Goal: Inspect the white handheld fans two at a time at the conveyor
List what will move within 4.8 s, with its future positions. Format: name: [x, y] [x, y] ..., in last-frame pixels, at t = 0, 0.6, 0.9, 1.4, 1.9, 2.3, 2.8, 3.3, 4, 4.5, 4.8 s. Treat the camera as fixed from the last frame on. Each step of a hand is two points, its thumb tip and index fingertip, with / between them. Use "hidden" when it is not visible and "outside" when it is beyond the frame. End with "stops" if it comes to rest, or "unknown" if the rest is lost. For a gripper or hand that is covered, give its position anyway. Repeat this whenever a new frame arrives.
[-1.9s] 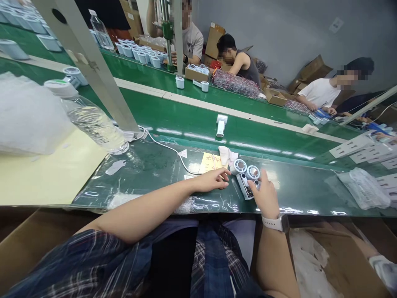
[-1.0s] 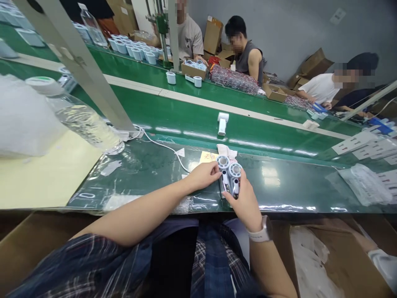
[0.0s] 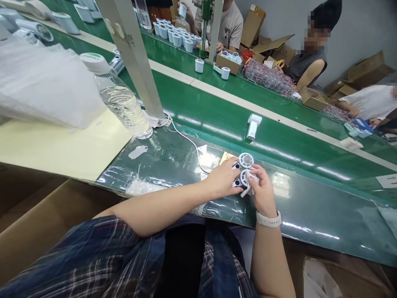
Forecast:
pair of white handheld fans: [243, 171] [241, 169] [241, 172] [237, 169] [240, 169] [244, 170] [247, 190] [255, 197] [340, 199] [393, 215] [393, 215]
white wiping cloth: [250, 182] [249, 178] [252, 178] [248, 156] [248, 153] [265, 161] [224, 163] stops
white handheld fan: [253, 126] [253, 126] [253, 126] [253, 126] [253, 126] [253, 126] [253, 126] [253, 126] [253, 126] [253, 126] [267, 127]
left hand: [241, 190]/[240, 176] [241, 189]/[241, 175] [241, 189]/[242, 175] [242, 189]/[242, 177] [243, 191]/[243, 178] [244, 193]/[245, 173] [245, 187]/[237, 179] [240, 186]/[233, 193] [239, 200]/[242, 197] [240, 198]/[243, 194] [244, 184]/[251, 180]
right hand: [247, 177]/[249, 174] [244, 170]/[247, 171] [255, 168]/[247, 169] [244, 157]/[239, 148] [241, 150]/[238, 152] [269, 147]/[265, 149] [269, 147]/[262, 145] [249, 202]/[254, 195] [328, 207]/[345, 201] [267, 150]/[273, 144] [262, 142]/[258, 139]

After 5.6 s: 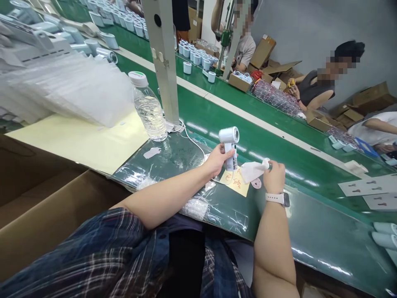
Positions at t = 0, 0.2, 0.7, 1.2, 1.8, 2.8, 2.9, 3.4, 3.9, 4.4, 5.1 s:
white wiping cloth: [253, 171] [264, 165] stops
white handheld fan: [230, 147] [231, 145] [218, 137] [225, 140] [228, 141] [251, 158] [251, 157] [246, 158] [244, 156] [252, 155] [255, 157]
white charging cable: [200, 148] [202, 153] [198, 155] [201, 154] [200, 156] [202, 151] stops
left hand: [236, 150]/[230, 147] [230, 144]/[230, 145] [232, 149]/[226, 137] [231, 150]/[227, 138] [233, 152]/[226, 142] [245, 180]/[246, 163] [246, 181]/[246, 163] [244, 178]/[246, 162] [244, 178]/[244, 163] [239, 174]/[242, 161] [245, 179]/[242, 163]
right hand: [262, 168]/[257, 162] [240, 166]/[240, 162] [223, 167]/[223, 169] [224, 164]/[225, 170] [226, 162]/[225, 171] [241, 169]/[249, 145] [241, 168]/[251, 144] [241, 168]/[247, 145] [240, 167]/[244, 146] [243, 165]/[241, 151] [249, 162]/[255, 156]

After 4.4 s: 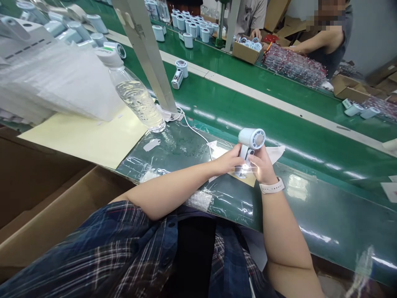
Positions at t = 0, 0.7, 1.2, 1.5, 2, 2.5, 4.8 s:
white handheld fan: [249, 146] [252, 147] [250, 144] [252, 147] [255, 150] [283, 155] [392, 175]
left hand: [245, 163]/[249, 148] [253, 168]/[250, 150] [248, 159]/[244, 150] [251, 164]/[245, 151] [251, 168]/[247, 150] [256, 175]/[270, 160] [248, 191]/[251, 183]
right hand: [249, 153]/[247, 137] [257, 149]/[265, 141] [254, 153]/[261, 139] [257, 153]/[264, 140] [261, 157]/[266, 139] [320, 165]/[302, 135] [368, 152]/[369, 140]

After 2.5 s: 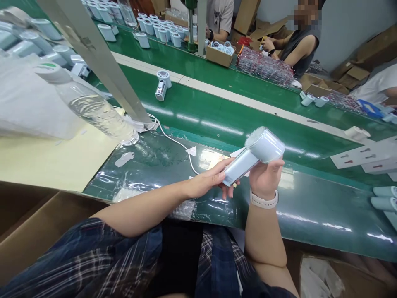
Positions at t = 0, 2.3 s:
white handheld fan: [253, 155] [330, 164]
left hand: [228, 178]/[244, 161] [231, 192]/[234, 183]
right hand: [281, 161]/[269, 134] [310, 148]/[314, 136]

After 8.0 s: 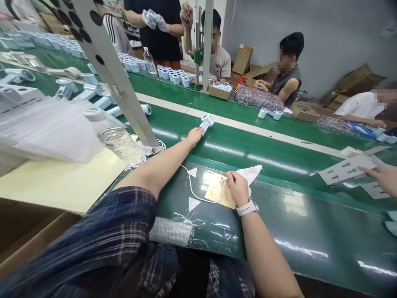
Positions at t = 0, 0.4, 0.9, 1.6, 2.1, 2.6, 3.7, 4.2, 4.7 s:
white wiping cloth: [250, 174] [245, 177] [229, 175] [231, 186] [225, 186] [237, 168] [230, 168] stops
white handheld fan: [204, 126] [213, 159] [216, 180] [212, 183] [208, 185] [216, 181] [186, 157] [187, 158] [183, 157]
white charging cable: [189, 178] [184, 170] [184, 170] [184, 170] [184, 170] [184, 170] [178, 179] [179, 178] [183, 170]
left hand: [206, 129]/[205, 130] [216, 171]/[217, 167] [221, 202]/[223, 188] [215, 205]/[221, 189] [213, 208]/[221, 192] [219, 202]/[220, 190] [213, 170]/[208, 159] [215, 172]/[208, 162] [210, 162]/[203, 160]
right hand: [230, 174]/[225, 176] [244, 176]/[240, 176] [233, 176]/[234, 178] [233, 182]/[228, 166] [224, 188]/[225, 176] [247, 167]/[236, 167] [198, 191]/[212, 175] [204, 186]/[215, 174] [210, 183]/[220, 167]

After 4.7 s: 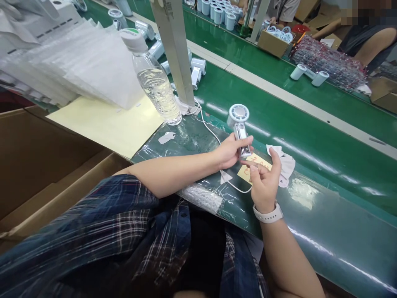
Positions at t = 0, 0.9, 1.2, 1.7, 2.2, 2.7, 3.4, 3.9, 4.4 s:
white handheld fan: [240, 129] [269, 159] [269, 158] [237, 144] [267, 153] [293, 166] [294, 171] [297, 178] [293, 174]
left hand: [257, 140]/[245, 136] [262, 183]/[265, 165] [260, 182]/[265, 164] [259, 164]/[257, 151] [266, 178]/[257, 162] [267, 186]/[280, 179] [260, 169]/[276, 154] [266, 187]/[272, 168] [265, 199]/[268, 170]
right hand: [252, 164]/[265, 149] [260, 173]/[274, 147] [259, 171]/[274, 148] [271, 165]/[287, 144] [285, 162]/[285, 148] [324, 173]/[306, 151] [324, 175]/[306, 145] [313, 171]/[292, 152] [313, 169]/[289, 155]

